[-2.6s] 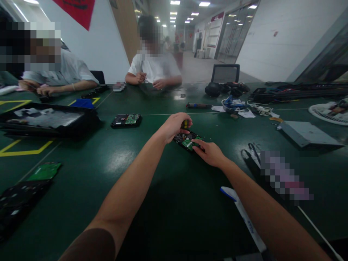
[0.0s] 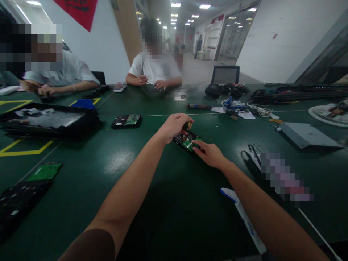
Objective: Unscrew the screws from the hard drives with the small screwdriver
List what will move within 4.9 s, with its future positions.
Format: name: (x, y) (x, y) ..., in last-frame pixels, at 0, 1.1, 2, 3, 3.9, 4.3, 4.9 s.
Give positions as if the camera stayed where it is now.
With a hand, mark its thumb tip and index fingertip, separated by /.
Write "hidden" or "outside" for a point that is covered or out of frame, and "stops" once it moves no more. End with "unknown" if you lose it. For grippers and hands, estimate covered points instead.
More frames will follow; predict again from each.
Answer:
small yellow and black screwdriver: (186, 127) (184, 121) (187, 123) (184, 119) stops
left hand: (191, 118)/(193, 122) (193, 117)/(193, 117) (196, 124)/(194, 115) (193, 121)/(187, 113) (188, 120)/(190, 112) (191, 121)/(185, 112) (191, 120)/(185, 111)
right hand: (194, 148)/(192, 141) (194, 148)/(193, 141) (190, 154)/(193, 141) (188, 151)/(194, 139) (190, 152)/(194, 139) stops

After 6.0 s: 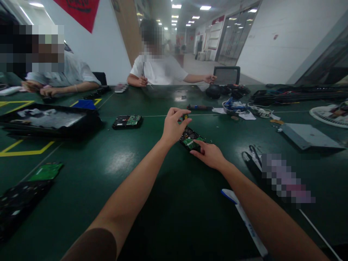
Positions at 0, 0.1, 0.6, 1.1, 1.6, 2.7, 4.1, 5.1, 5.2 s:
left hand: (189, 119)/(190, 112) (188, 118)/(191, 110) (191, 119)/(188, 114) (186, 116)/(193, 111) (192, 121)/(188, 114) (191, 121)/(191, 113) (190, 119)/(190, 113) (183, 120)/(183, 115) (183, 120)/(183, 115)
right hand: (193, 149)/(194, 140) (199, 142)/(199, 140) (213, 140)/(213, 140) (213, 139)/(212, 140) (212, 138)/(211, 140) (193, 144)/(193, 145) (197, 142)/(193, 138) (202, 142)/(199, 136) (203, 143)/(198, 137)

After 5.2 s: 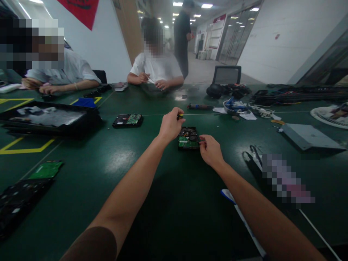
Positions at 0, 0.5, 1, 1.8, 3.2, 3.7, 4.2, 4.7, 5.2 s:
right hand: (204, 142)/(199, 136) (207, 143)/(200, 137) (213, 142)/(207, 138) (214, 139)/(213, 140) (212, 138)/(211, 140) (215, 138)/(214, 139) (215, 139)/(214, 139) (222, 136)/(220, 134) (201, 147)/(197, 142)

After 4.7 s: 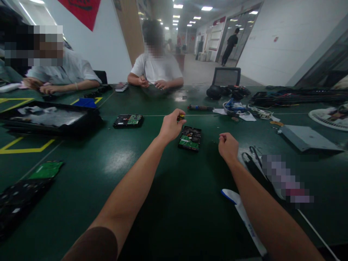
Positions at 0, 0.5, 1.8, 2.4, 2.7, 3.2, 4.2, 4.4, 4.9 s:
black hard drive with green circuit board: (190, 138) (190, 139) (190, 144) (189, 146) (190, 146) (192, 148) stops
left hand: (184, 120)/(185, 115) (185, 121)/(187, 116) (181, 116)/(182, 110) (185, 116)/(184, 110) (185, 117)/(185, 111) (190, 119)/(190, 112) stops
right hand: (222, 137)/(219, 135) (201, 148)/(198, 143) (191, 151)/(194, 151) (184, 158)/(185, 140) (185, 156)/(186, 141) (189, 158)/(188, 143) stops

